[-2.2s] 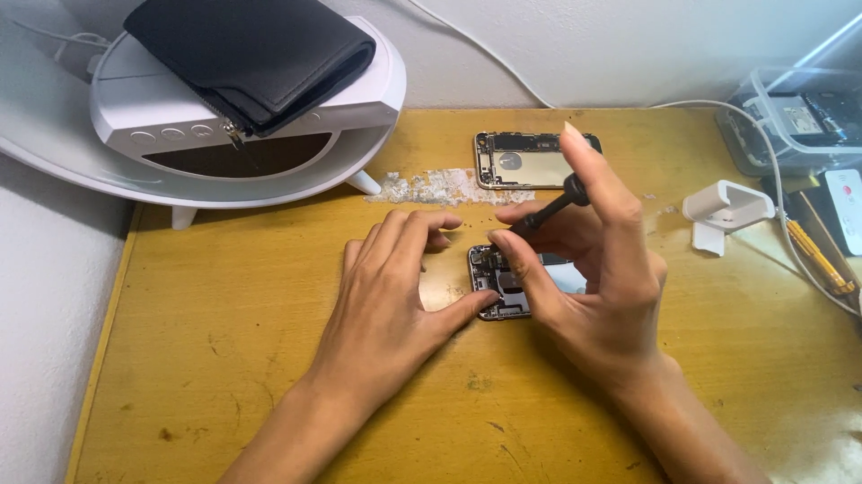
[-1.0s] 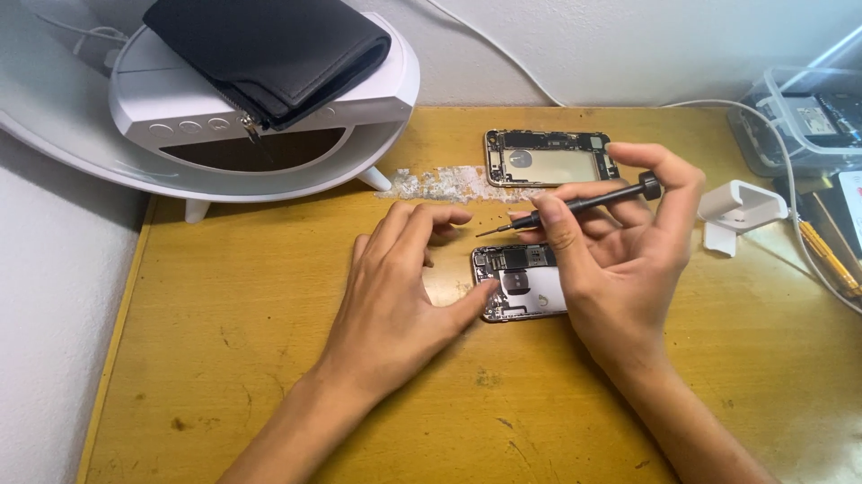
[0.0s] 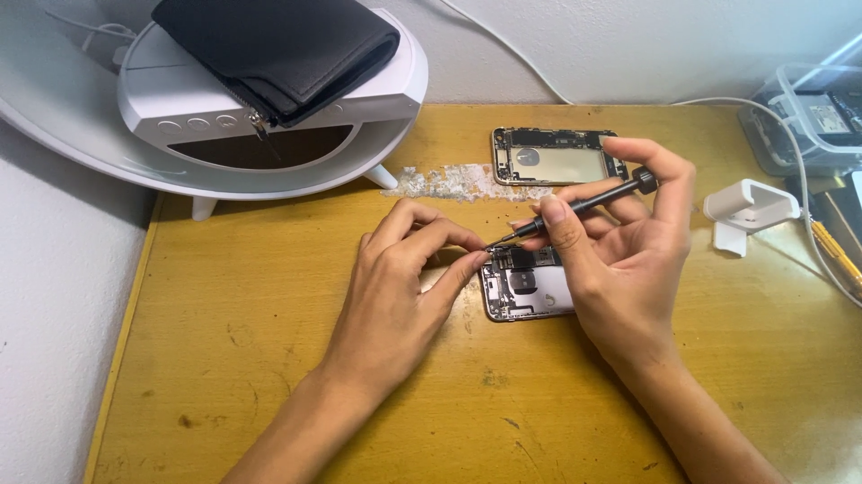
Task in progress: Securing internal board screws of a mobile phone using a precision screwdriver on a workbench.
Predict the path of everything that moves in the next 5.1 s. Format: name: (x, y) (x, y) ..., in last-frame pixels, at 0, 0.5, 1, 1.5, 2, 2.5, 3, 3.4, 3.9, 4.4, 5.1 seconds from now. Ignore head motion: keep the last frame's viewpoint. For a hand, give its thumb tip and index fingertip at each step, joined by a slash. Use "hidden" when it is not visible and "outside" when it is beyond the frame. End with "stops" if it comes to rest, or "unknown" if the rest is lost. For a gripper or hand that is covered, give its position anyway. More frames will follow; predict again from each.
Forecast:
black precision screwdriver: (579, 206) (580, 208) (616, 199) (605, 204) (585, 216) (591, 208) (591, 205) (596, 201) (568, 212) (577, 210) (577, 217)
opened phone with silver interior: (541, 282) (541, 281) (539, 284) (539, 284) (540, 286) (539, 285) (539, 285) (538, 283) (517, 284) (510, 298) (501, 302)
left hand: (483, 258)/(479, 253) (499, 277)/(486, 236) (485, 285)/(485, 234) (498, 285)/(485, 239) (498, 287)/(487, 251) (499, 286)/(485, 251) (500, 287)/(486, 253) (499, 282)/(487, 250) (471, 277)/(480, 245) (468, 296)/(477, 245) (480, 264)/(479, 256)
right hand: (541, 204)/(608, 152) (543, 205)/(610, 152) (567, 204)/(629, 139) (554, 210)/(606, 151) (538, 219)/(570, 165) (564, 210)/(586, 154) (567, 213)/(589, 145) (556, 208)/(609, 133) (529, 224)/(579, 186) (539, 214)/(598, 182) (542, 217)/(599, 178)

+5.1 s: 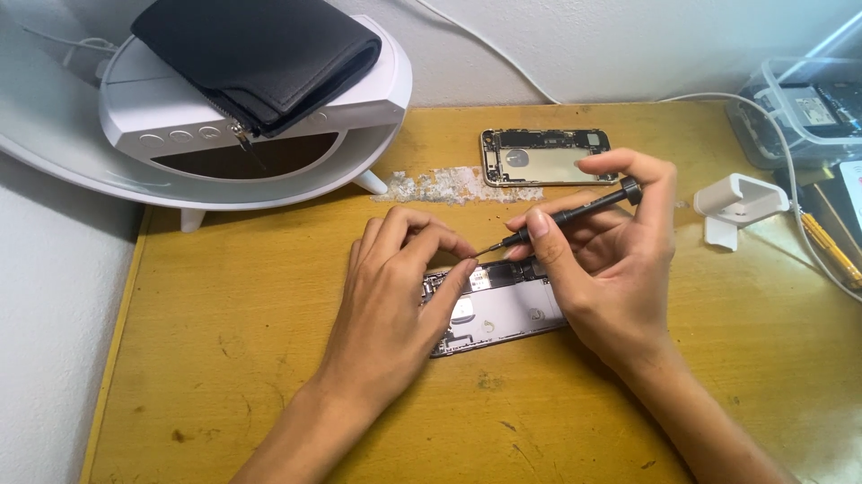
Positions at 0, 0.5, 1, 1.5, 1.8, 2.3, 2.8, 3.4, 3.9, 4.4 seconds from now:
black precision screwdriver: (563, 218) (563, 218) (564, 219) (595, 208) (577, 218) (557, 220) (563, 213) (554, 221) (555, 218) (579, 194)
right hand: (529, 219)/(584, 178) (527, 221)/(582, 180) (528, 220)/(583, 179) (554, 205)/(615, 150) (540, 222)/(587, 166) (526, 230)/(551, 164) (518, 221)/(549, 167) (503, 241)/(540, 178) (514, 237)/(546, 167) (539, 196)/(604, 162)

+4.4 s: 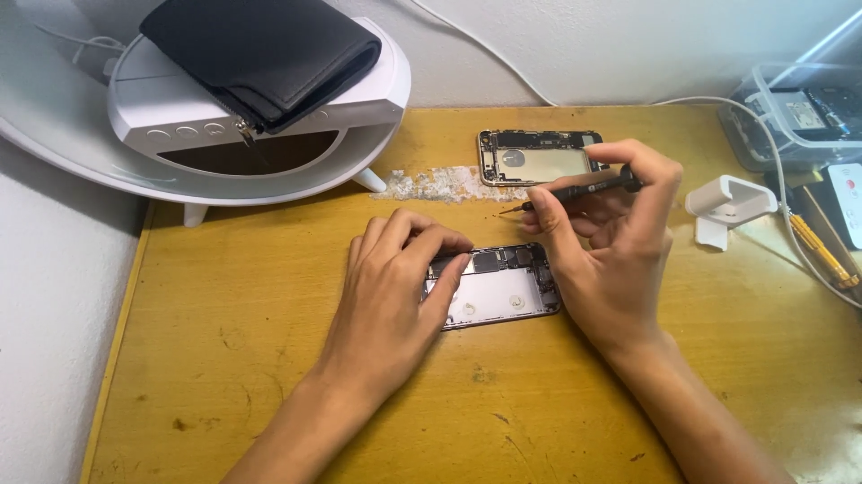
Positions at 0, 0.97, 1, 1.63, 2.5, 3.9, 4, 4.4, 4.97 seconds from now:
black precision screwdriver: (571, 192) (578, 214) (578, 214) (571, 216) (544, 206) (585, 188) (583, 188) (577, 197) (553, 214)
left hand: (466, 261)/(467, 251) (461, 258)/(462, 250) (461, 258)/(462, 250) (462, 258)/(463, 251) (462, 256)/(464, 251) (462, 259)/(466, 251) (464, 258)/(466, 251) (479, 268)/(468, 247) (483, 267)/(474, 261)
right hand: (533, 194)/(595, 162) (549, 205)/(593, 168) (548, 205)/(592, 169) (538, 207)/(581, 171) (515, 205)/(530, 155) (541, 188)/(608, 163) (540, 191)/(604, 169) (535, 193)/(602, 161) (516, 208)/(573, 166)

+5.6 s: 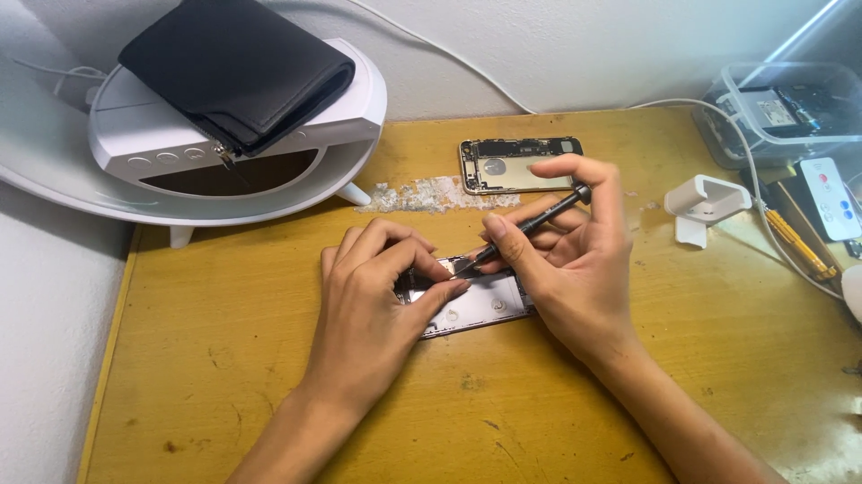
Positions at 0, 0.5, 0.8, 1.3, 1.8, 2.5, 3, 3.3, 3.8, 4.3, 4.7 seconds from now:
black precision screwdriver: (525, 227) (522, 229) (523, 228) (563, 210) (552, 219) (553, 219) (554, 218) (553, 218) (545, 226) (543, 227) (537, 232)
left hand: (466, 291)/(442, 283) (469, 292)/(442, 285) (475, 298)/(448, 269) (463, 284)/(451, 265) (460, 283)/(448, 268) (460, 281)/(448, 272) (460, 281)/(449, 270) (462, 281)/(450, 270) (476, 298)/(469, 277) (476, 299)/(468, 288) (473, 300)/(463, 290)
right hand: (489, 224)/(537, 178) (482, 231)/(530, 181) (483, 232)/(531, 179) (513, 216)/(559, 154) (506, 222)/(544, 160) (510, 219)/(549, 158) (511, 218)/(550, 158) (509, 219)/(548, 159) (498, 229)/(547, 165) (494, 232)/(545, 167) (488, 235)/(539, 175)

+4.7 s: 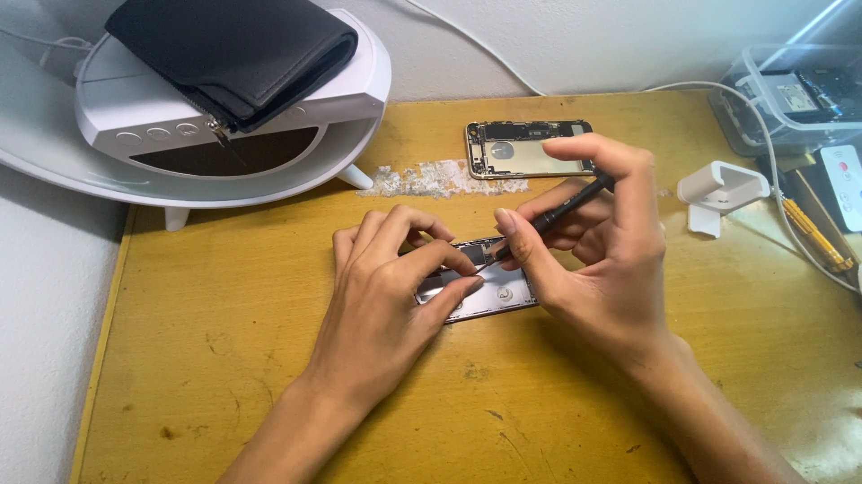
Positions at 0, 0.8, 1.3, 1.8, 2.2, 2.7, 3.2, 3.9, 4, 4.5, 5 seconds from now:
black precision screwdriver: (550, 218) (534, 230) (594, 200) (587, 223) (587, 209) (578, 209) (614, 181) (608, 185) (608, 186) stops
opened phone with silver interior: (474, 280) (475, 281) (492, 275) stops
left hand: (480, 288)/(469, 277) (486, 278)/(480, 275) (527, 252)/(516, 248) (523, 256)/(513, 248) (527, 264)/(514, 242) (522, 272)/(504, 244) (519, 262)/(515, 250) (515, 260)/(506, 255) (512, 257)/(506, 249) (503, 258)/(497, 268) (506, 254)/(501, 212)
right hand: (497, 221)/(553, 157) (496, 253)/(520, 170) (537, 221)/(643, 130) (535, 237)/(629, 174) (542, 224)/(632, 146) (533, 226)/(611, 148) (582, 177)/(663, 112) (570, 186)/(649, 120) (572, 188)/(650, 120) (569, 192)/(646, 122) (567, 196)/(656, 125)

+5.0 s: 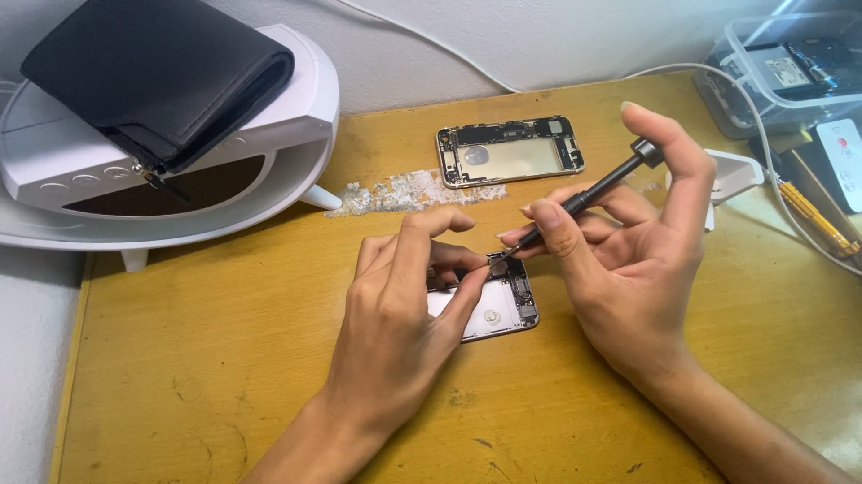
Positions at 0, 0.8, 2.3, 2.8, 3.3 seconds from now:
black precision screwdriver: (580, 200) (580, 209) (572, 217) (558, 233) (553, 238)
left hand: (480, 272)/(468, 231) (489, 271)/(465, 223) (488, 276)/(474, 227) (489, 286)/(485, 234) (492, 293)/(484, 233)
right hand: (538, 208)/(627, 124) (532, 221)/(630, 130) (521, 231)/(615, 139) (506, 245)/(582, 171) (506, 248)/(570, 184)

